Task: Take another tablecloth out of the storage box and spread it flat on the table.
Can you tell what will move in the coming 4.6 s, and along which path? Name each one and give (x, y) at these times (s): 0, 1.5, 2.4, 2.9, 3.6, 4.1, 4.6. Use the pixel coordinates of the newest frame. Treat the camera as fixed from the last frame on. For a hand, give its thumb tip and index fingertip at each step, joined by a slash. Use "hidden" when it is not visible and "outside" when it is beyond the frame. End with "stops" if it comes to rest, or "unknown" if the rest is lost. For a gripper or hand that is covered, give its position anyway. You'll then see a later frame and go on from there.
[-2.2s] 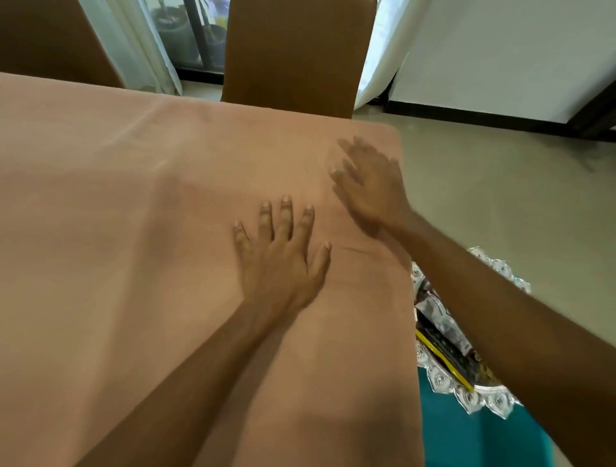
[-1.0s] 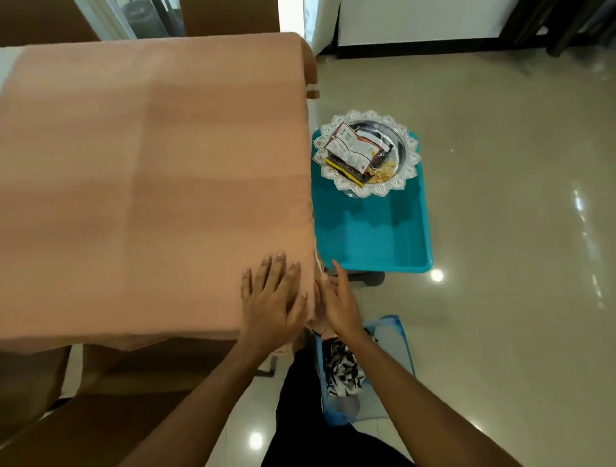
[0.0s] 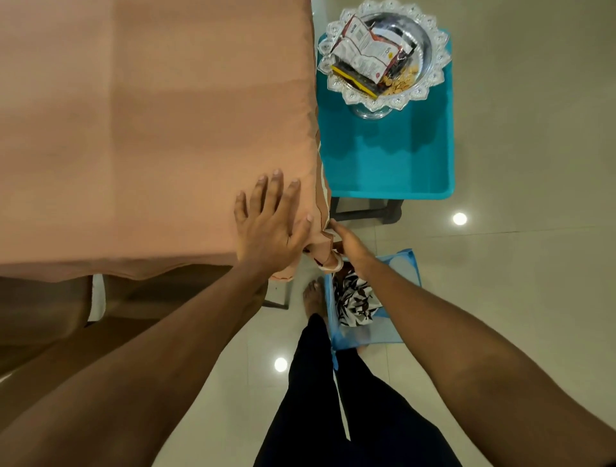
peach tablecloth: (154, 130) (113, 106) (156, 105) (174, 124) (102, 111) (78, 118) (93, 126)
left hand: (303, 216)/(292, 180) (270, 184)/(283, 182) (310, 197)/(319, 211) (300, 209)/(300, 197) (74, 189)/(73, 175) (157, 199)/(128, 199) (219, 216)/(172, 150)
right hand: (329, 221)/(321, 231) (274, 234)/(253, 215) (310, 113)/(300, 119) (308, 87)/(290, 78) outside (236, 168)/(228, 152) (201, 177)/(222, 151)

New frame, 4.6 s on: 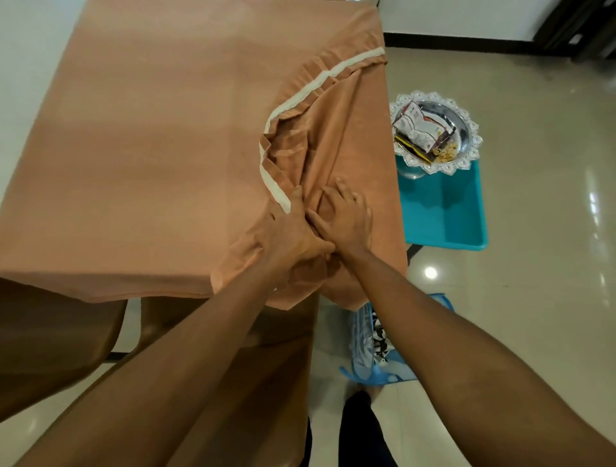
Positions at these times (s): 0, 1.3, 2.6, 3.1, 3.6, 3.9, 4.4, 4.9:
peach tablecloth: (231, 154) (232, 139) (300, 84) (287, 89) (275, 95) (268, 103) (253, 96) (237, 96)
left hand: (335, 245)/(296, 184) (236, 153)/(215, 124) unknown
right hand: (309, 210)/(324, 190) (332, 136)/(336, 130) (355, 48)/(366, 39) unknown

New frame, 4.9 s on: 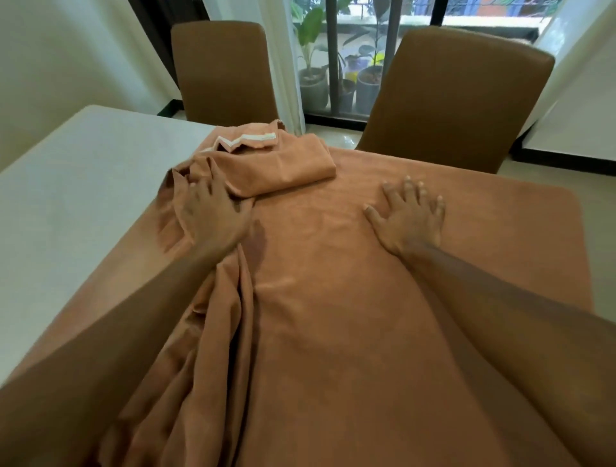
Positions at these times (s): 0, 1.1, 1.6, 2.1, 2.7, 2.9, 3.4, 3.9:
peach tablecloth: (318, 289) (262, 443) outside outside (74, 449) (56, 439) (71, 386) (47, 360)
left hand: (248, 201)/(217, 174) outside outside outside/(43, 464) outside outside outside outside
right hand: (367, 205)/(387, 185) outside outside outside outside/(85, 427) outside/(86, 427) outside/(15, 365) outside/(25, 355)

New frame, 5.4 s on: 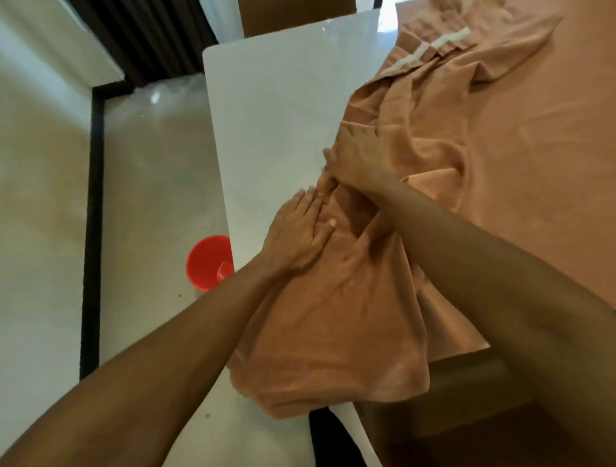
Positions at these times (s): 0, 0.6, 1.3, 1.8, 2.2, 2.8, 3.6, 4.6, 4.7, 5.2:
peach tablecloth: (462, 193) (378, 166) (328, 119) (356, 108) (354, 103) (374, 108) (369, 120) (411, 189) (414, 194) (429, 203)
left hand: (333, 218)/(321, 189) (236, 171)/(229, 169) (209, 99)/(214, 98) (220, 97)/(219, 89) (226, 78)/(227, 70) (216, 90)/(209, 63) (261, 141)/(269, 119) (327, 286)/(329, 249) (336, 333)/(344, 291) (292, 312)/(292, 315)
right hand: (330, 146)/(343, 140) (243, 123)/(240, 119) (247, 81)/(253, 75) (265, 79)/(270, 72) (232, 91)/(236, 87) (240, 113)/(259, 100) (244, 211)/(269, 198) (327, 326)/(333, 311) (382, 307)/(393, 293) (291, 376)/(301, 336)

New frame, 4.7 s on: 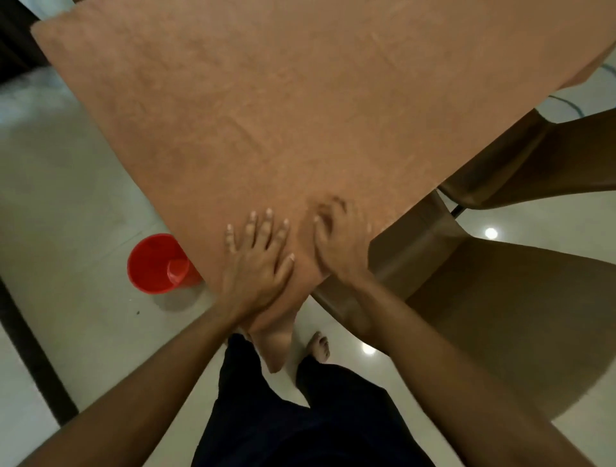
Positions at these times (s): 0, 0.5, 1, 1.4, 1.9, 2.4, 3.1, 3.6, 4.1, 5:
peach tablecloth: (308, 111) (323, 114) (281, 77) (194, 3) (154, 3) (193, 6) (343, 96) (442, 105) (478, 42) outside
left hand: (291, 254)/(284, 219) (246, 252)/(248, 256) (168, 133)/(170, 136) (107, 42)/(105, 32) (75, 15)/(65, 8) (91, 19)/(85, 15) (321, 211)/(312, 187) (400, 218)/(382, 197) (467, 138)/(437, 123) (577, 98)/(545, 82)
right hand: (318, 217)/(324, 204) (267, 304)/(263, 271) (166, 232)/(163, 218) (121, 87)/(130, 68) (108, 29)/(125, 10) (219, 75)/(238, 68) (327, 255)/(332, 224) (420, 232)/(413, 216) (486, 141)/(479, 125) (596, 46)/(574, 37)

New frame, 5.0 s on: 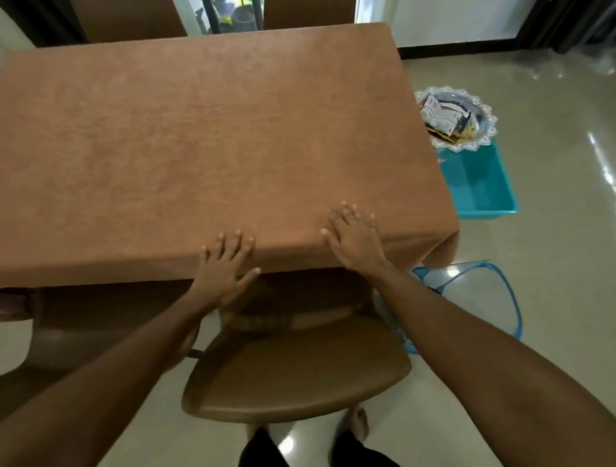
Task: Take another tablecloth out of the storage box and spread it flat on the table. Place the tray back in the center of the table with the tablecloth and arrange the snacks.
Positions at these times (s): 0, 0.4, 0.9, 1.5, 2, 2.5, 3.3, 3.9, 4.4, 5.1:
peach tablecloth: (231, 149) (255, 137) (317, 119) (357, 103) (332, 71) (326, 64) (365, 71) stops
ornate silver tray with snacks: (453, 118) (453, 118) (453, 118) (453, 118) (453, 118) (453, 118) (451, 112) (452, 120) (486, 110) (527, 132)
left hand: (256, 265)/(247, 234) (322, 224)/(313, 205) (407, 218)/(385, 198) (407, 149)/(398, 144) (361, 59)/(346, 56) (362, 56)/(348, 50) (433, 99)/(424, 91) (419, 97)/(425, 96) (455, 93)/(443, 83) (478, 112)/(461, 104)
right hand: (326, 230)/(331, 212) (395, 238)/(399, 223) (430, 212)/(432, 193) (443, 140)/(436, 140) (372, 50)/(370, 50) (371, 27)/(379, 21) (479, 106)/(483, 101) (485, 123)/(494, 120) (523, 110)/(544, 102) (568, 114)/(580, 109)

